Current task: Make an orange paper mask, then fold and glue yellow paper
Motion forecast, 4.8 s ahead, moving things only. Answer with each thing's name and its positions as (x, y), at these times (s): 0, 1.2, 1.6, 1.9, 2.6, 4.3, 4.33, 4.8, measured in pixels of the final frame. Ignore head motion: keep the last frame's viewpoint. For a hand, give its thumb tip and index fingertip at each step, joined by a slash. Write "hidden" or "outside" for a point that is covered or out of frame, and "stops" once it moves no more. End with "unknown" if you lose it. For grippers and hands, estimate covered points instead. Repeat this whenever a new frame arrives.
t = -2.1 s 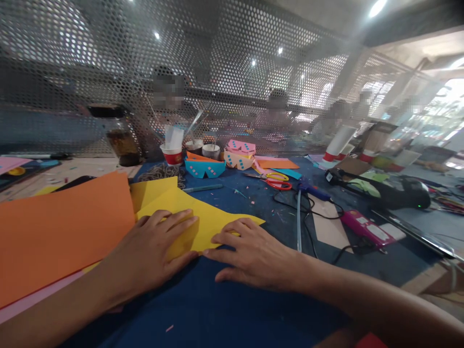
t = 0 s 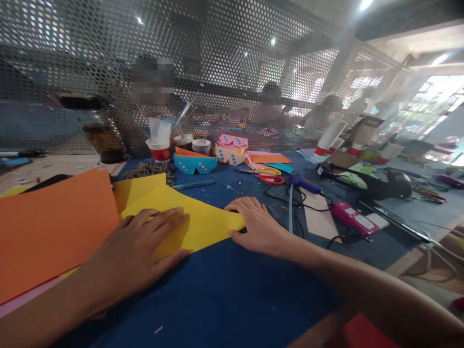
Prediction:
yellow paper sheet: (184, 217) (187, 217) (185, 218) (183, 218) (179, 219) (169, 230) stops
left hand: (184, 249)/(190, 217) (184, 249)/(189, 216) (184, 250)/(190, 217) (184, 251)/(190, 217) (180, 254)/(187, 220) (111, 268)/(155, 226) (106, 270)/(156, 228) (79, 273)/(154, 226)
right hand: (235, 232)/(227, 212) (262, 214)/(241, 209) (235, 234)/(217, 237) (233, 240)/(216, 245) (236, 240)/(213, 246) (236, 241)/(211, 248) (236, 240)/(211, 248) (238, 238)/(216, 247)

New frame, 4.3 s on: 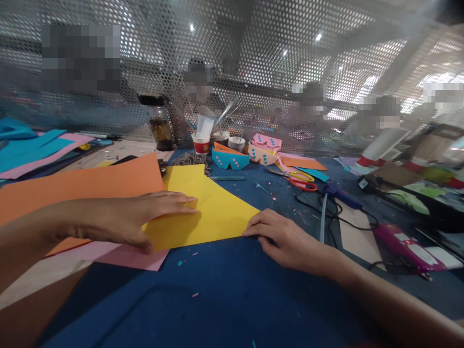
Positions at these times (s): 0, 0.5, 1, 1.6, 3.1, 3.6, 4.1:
yellow paper sheet: (207, 214) (205, 214) (208, 213) (211, 205) (198, 219) (202, 219) (201, 211)
left hand: (159, 235)/(195, 210) (142, 232)/(194, 208) (178, 226)/(202, 212) (216, 226)/(218, 235) (197, 192)/(190, 172) unknown
right hand: (264, 237)/(241, 238) (266, 235)/(245, 238) (269, 224)/(257, 228) (247, 223)/(245, 227) (247, 212)/(248, 203) (252, 202)/(250, 198) (243, 207)/(243, 202)

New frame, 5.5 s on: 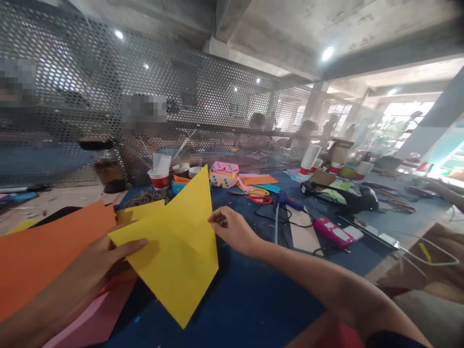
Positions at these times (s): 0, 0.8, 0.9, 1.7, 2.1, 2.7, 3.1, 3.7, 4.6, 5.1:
yellow paper sheet: (178, 246) (182, 274) (183, 275) (183, 276) (187, 271) (184, 247) (183, 242) (180, 267) stops
left hand: (148, 235)/(148, 224) (136, 250)/(136, 229) (140, 255)/(141, 234) (141, 266)/(144, 258) (140, 272)/(151, 272) (143, 266)/(144, 264) (139, 272)/(141, 268) unknown
right hand: (214, 225)/(209, 222) (212, 232)/(204, 235) (212, 233)/(204, 236) (211, 239)/(205, 240) (215, 232)/(209, 235) (240, 250)/(221, 246) (230, 264)/(222, 256) (239, 254)/(225, 251) (238, 251)/(229, 254) (235, 251)/(228, 252)

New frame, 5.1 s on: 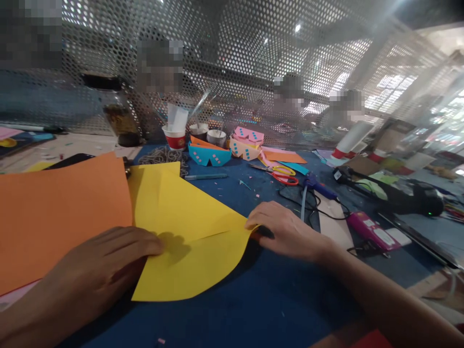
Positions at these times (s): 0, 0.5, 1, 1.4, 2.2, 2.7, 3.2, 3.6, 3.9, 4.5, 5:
yellow paper sheet: (193, 238) (192, 237) (193, 234) (193, 224) (195, 214) stops
left hand: (139, 255)/(160, 251) (140, 254)/(159, 252) (132, 260)/(161, 256) (148, 255)/(156, 254) (162, 241)/(160, 236) (165, 237)/(147, 247) (166, 235)/(149, 247) (167, 236)/(148, 246) (164, 236)/(149, 240) (165, 243)/(177, 238) (174, 261)/(189, 239)
right hand: (255, 232)/(248, 231) (259, 228)/(248, 229) (260, 226)/(249, 229) (256, 226)/(251, 229) (249, 220)/(252, 220) (249, 219)/(258, 220) stops

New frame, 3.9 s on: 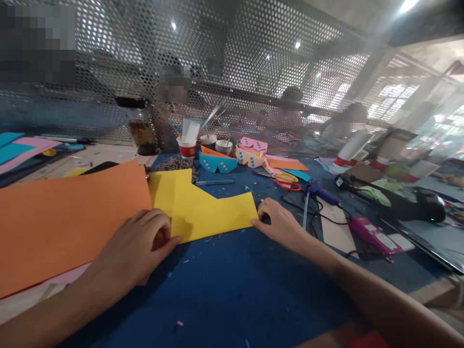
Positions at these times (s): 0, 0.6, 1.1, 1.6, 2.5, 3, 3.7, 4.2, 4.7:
left hand: (179, 235)/(166, 238) (181, 240)/(190, 237) (187, 256)/(200, 237) (192, 263)/(201, 237) (193, 264)/(205, 238) (192, 265)/(206, 237) (193, 267)/(206, 238) (194, 265)/(209, 238) (195, 267)/(210, 235)
right hand: (255, 221)/(262, 221) (254, 220)/(262, 222) (255, 220)/(262, 222) (255, 220)/(262, 221) (257, 220)/(263, 221) (258, 220)/(263, 221) (260, 219)/(262, 219) (257, 213)/(256, 211) (207, 228)/(208, 228)

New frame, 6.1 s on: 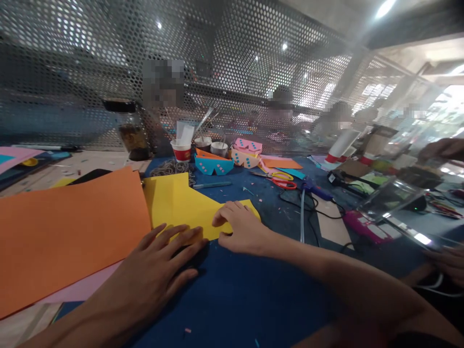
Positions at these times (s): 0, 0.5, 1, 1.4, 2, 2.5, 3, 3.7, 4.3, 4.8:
left hand: (197, 273)/(210, 242) (197, 272)/(209, 243) (196, 270)/(208, 243) (195, 272)/(208, 242) (193, 272)/(204, 243) (177, 255)/(185, 250) (192, 239)/(184, 241) (166, 247)/(183, 241) (196, 237)/(185, 240) (195, 238)/(187, 237)
right hand: (222, 234)/(217, 227) (230, 232)/(221, 226) (243, 228)/(233, 222) (253, 226)/(243, 219) (261, 224)/(249, 217) (262, 223)/(249, 217) (261, 223)/(249, 217) (261, 224)/(249, 217) (240, 224)/(232, 223) (219, 236)/(212, 230)

